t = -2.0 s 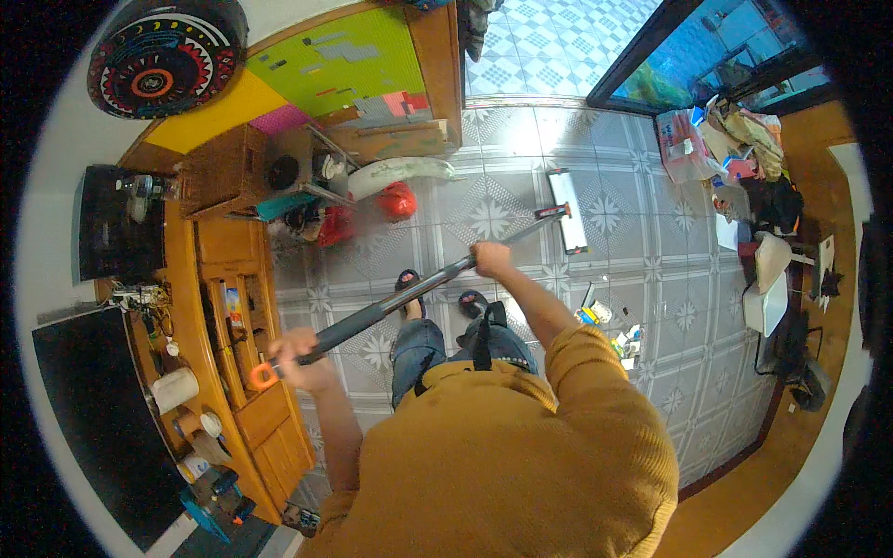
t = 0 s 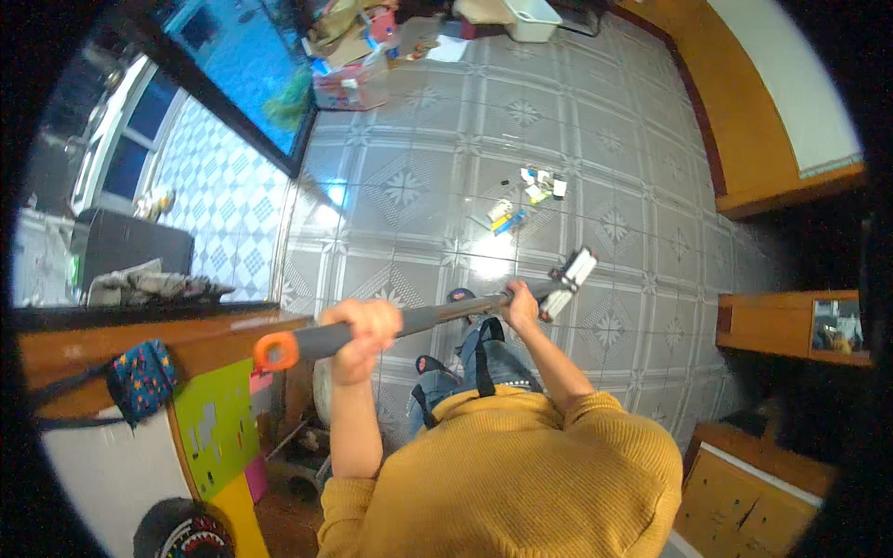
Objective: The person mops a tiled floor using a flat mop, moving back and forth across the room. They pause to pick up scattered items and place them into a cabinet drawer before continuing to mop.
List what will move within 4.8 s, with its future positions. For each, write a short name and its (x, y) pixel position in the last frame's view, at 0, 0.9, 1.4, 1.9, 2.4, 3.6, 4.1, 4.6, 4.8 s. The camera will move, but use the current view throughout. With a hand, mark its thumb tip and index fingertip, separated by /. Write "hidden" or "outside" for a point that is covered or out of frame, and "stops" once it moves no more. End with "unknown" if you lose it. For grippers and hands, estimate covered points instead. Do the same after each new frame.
flat mop with grey handle and orange tip: (453, 310) (465, 165) (478, 130) (517, 125) (492, 145) (497, 157) stops
white paper scrap: (560, 187) (560, 187) (560, 187) (560, 187) (560, 187) (558, 177) (535, 156) stops
left hand: (360, 347)/(354, 347) (381, 87)/(374, 97) (476, 121)/(474, 120) (515, 120)/(512, 120) (472, 93)/(466, 97) (481, 115)/(474, 116) (480, 118)/(471, 119) (476, 126)/(468, 127) (481, 137)/(473, 139)
right hand: (500, 301)/(503, 289) (477, 204)/(482, 190) (542, 214)/(545, 208) (578, 202)/(579, 204) (543, 198)/(542, 197) (557, 204)/(555, 210) (545, 186)/(547, 184) (506, 183)/(506, 183) (522, 181)/(522, 182)

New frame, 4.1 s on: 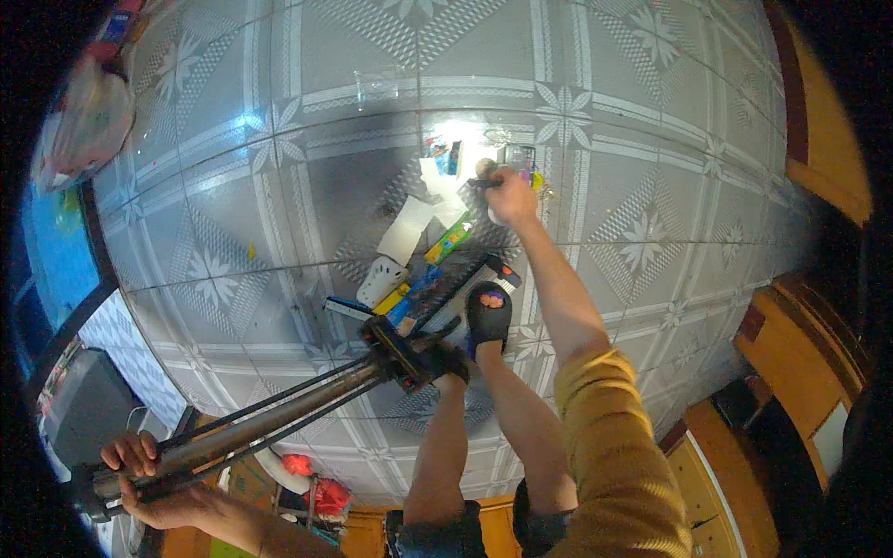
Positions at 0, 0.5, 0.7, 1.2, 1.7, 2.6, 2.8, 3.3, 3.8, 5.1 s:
flat mop with grey handle and orange tip: (244, 430) (247, 451) (238, 492) outside (459, 535) (497, 502) (492, 502) (455, 537) (438, 485) (443, 502)
dark wicker basket of odds and ends: hidden hidden hidden hidden hidden hidden hidden hidden (394, 522) (411, 534)
small black gadget: (384, 209) (370, 215) (382, 260) hidden hidden outside outside (432, 539) hidden hidden
left hand: (122, 474)/(116, 459) (143, 503)/(137, 487) (177, 527)/(170, 516) outside (477, 529)/(480, 527) (491, 511)/(498, 509) (482, 514)/(492, 511) (450, 539)/(455, 537) (435, 488)/(437, 484) (437, 502)/(441, 501)
right hand: (482, 197)/(491, 181) (378, 220)/(378, 214) (398, 261)/(401, 258) outside outside outside outside (435, 540)/(437, 533) (405, 515)/(401, 519) (408, 540)/(408, 546)

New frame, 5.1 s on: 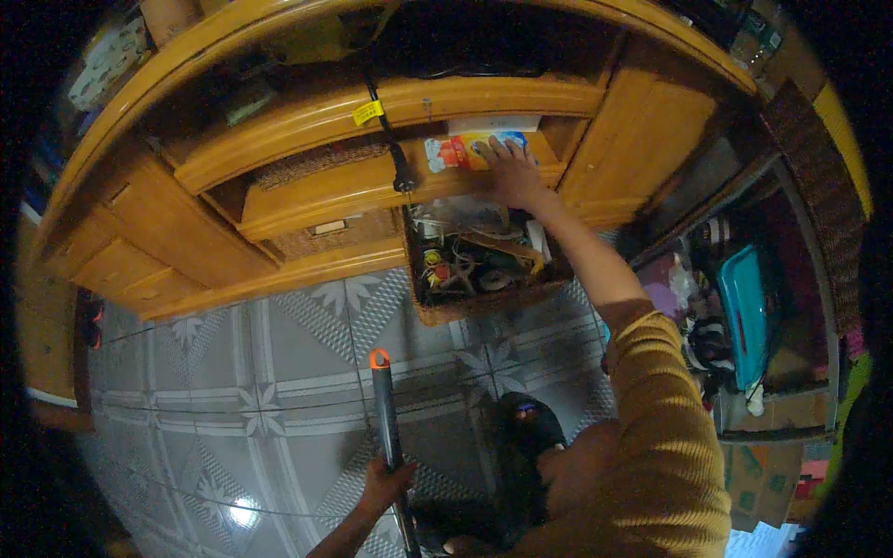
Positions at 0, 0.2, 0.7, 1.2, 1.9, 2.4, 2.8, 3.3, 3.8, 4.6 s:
flat mop with grey handle and orange tip: (392, 453) (398, 452) (406, 446) (407, 446) (415, 444) (410, 449) (405, 453) (406, 453) (411, 455) (400, 455)
dark wicker basket of odds and ends: (481, 258) (481, 258) (481, 258) (481, 258) (481, 258) (481, 258) (481, 258) (481, 258) (481, 258) (481, 233)
wicker basket with red cloth: (321, 163) (321, 163) (321, 163) (321, 163) (321, 163) (321, 163) (312, 159) (300, 174) (305, 173) (308, 173)
colorful plastic packet: (472, 152) (474, 164) (490, 268) stops
black power cord with yellow tag: (382, 126) (382, 126) (382, 126) (473, 53) (488, 49) (474, 41) hidden hidden hidden hidden
left hand: (413, 466)/(402, 468) (415, 468)/(406, 469) (412, 461)/(408, 466) (423, 461)/(412, 465) (430, 460)/(418, 465) (425, 457)/(411, 458) (420, 457)/(408, 456) (420, 461)/(408, 459) (425, 457)/(414, 458) (411, 460)/(402, 464)
right hand: (484, 180)/(483, 147) (509, 190)/(503, 168) (440, 219)/(444, 177) (523, 66)/(516, 55) (489, 45)/(497, 19) (516, 80)/(519, 70) (332, 162)/(338, 158) (307, 182)/(303, 169) (309, 179)/(302, 163) (465, 262)/(440, 262)

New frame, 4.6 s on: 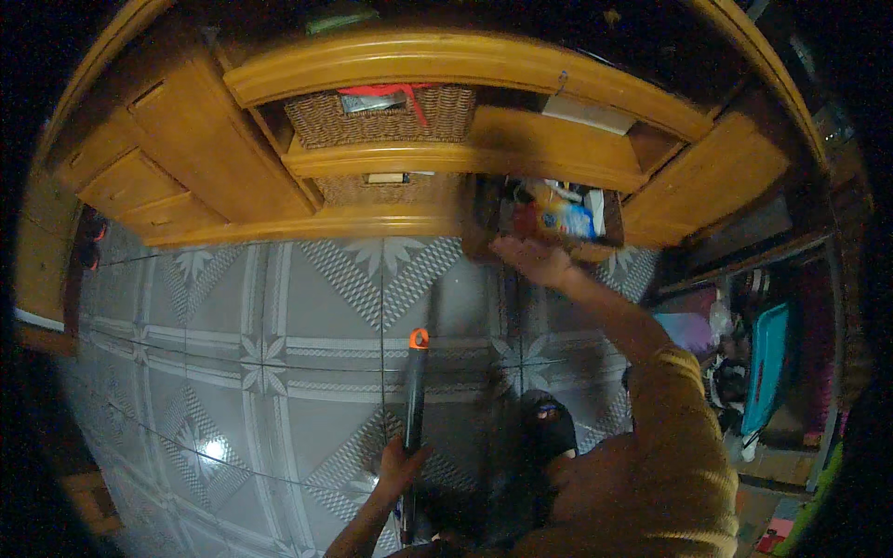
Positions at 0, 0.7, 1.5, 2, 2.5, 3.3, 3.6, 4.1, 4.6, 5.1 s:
flat mop with grey handle and orange tip: (413, 439) (418, 443) (423, 444) (420, 445) (421, 448) (422, 447) (416, 449) (415, 452) (407, 448) (397, 453)
dark wicker basket of odds and ends: (547, 223) (544, 196) stops
light wicker basket of clothes: (388, 187) (388, 187) (389, 220) (386, 229) (386, 229) (389, 207) (386, 189) (390, 189) (395, 184) (395, 184)
flat white plastic sleeve: hidden hidden (375, 215) (365, 170) (373, 211) (384, 192) hidden hidden hidden hidden
left hand: (425, 446)/(414, 449) (428, 451)/(420, 449) (437, 453)/(426, 447) (435, 456)/(423, 451) (437, 453)/(425, 448) (436, 453)/(420, 448) (432, 455)/(416, 452) (430, 458)/(417, 455) (422, 455)/(411, 455) (411, 458)/(401, 457)
right hand: (519, 248)/(495, 243) (447, 220)/(431, 194) (391, 271)/(384, 255) (412, 149)/(406, 142) (414, 220)/(402, 224) (396, 243)/(367, 235) (391, 210)/(369, 194) (396, 213)/(378, 194) (526, 221)/(519, 192) (527, 217)/(522, 186)

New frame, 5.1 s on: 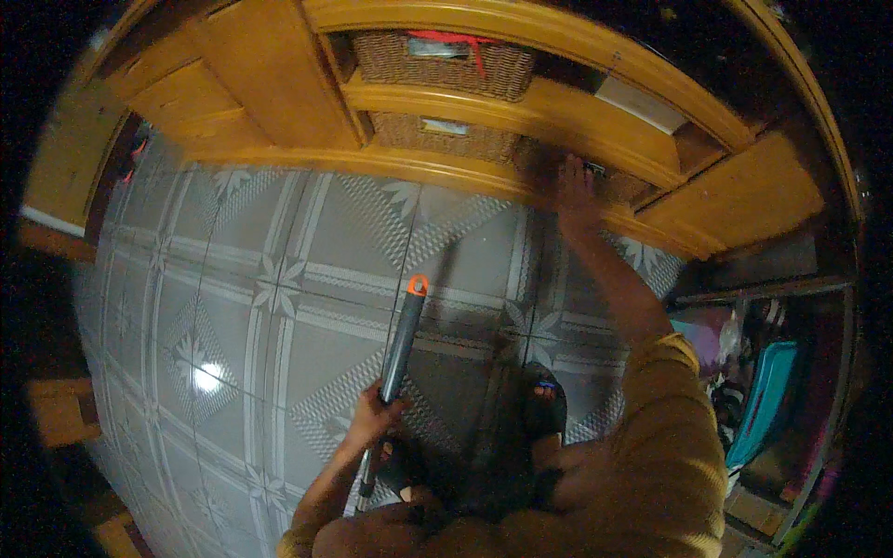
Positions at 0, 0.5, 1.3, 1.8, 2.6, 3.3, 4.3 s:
flat mop with grey handle and orange tip: (389, 393) (306, 489) hidden hidden hidden hidden hidden
left hand: (401, 401)/(392, 399) (322, 460)/(318, 466) unknown
right hand: (565, 194)/(565, 163) (488, 241)/(490, 226) unknown

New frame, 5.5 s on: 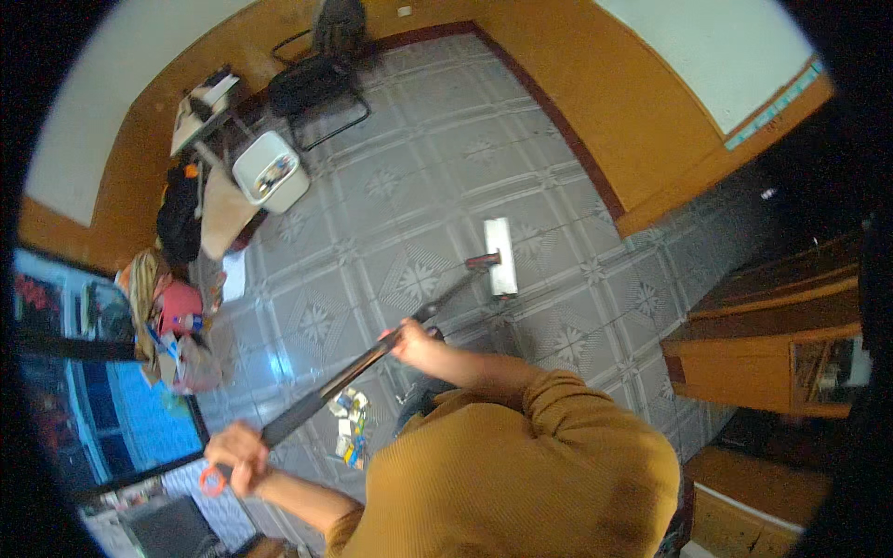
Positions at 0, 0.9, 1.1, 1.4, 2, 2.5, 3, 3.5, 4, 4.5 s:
flat mop with grey handle and orange tip: (380, 349) (387, 288) (363, 288) (402, 267) (505, 150) (291, 101) (257, 66) (229, 63) (221, 69) (205, 86)
black armchair with grey garment: (315, 84) (315, 84) (315, 84) (315, 84) (315, 84) (315, 84) (315, 84) (307, 68) (296, 54) (243, 42)
left hand: (248, 465)/(246, 465) (271, 385)/(270, 404) (351, 399)/(346, 416) (348, 366)/(342, 385) (463, 124)/(458, 128) (224, 29)/(222, 42) (237, 20)/(231, 26) (219, 61)/(220, 65) (216, 69)/(218, 70) (204, 88)/(204, 87)
right hand: (401, 318)/(393, 326) (375, 311)/(378, 323) (346, 311)/(351, 320) (389, 269)/(387, 282) (521, 159)/(519, 165) (318, 145)/(314, 153) (279, 103)/(284, 106) (295, 77)/(300, 77) (277, 93)/(281, 93) (229, 118)/(230, 127)

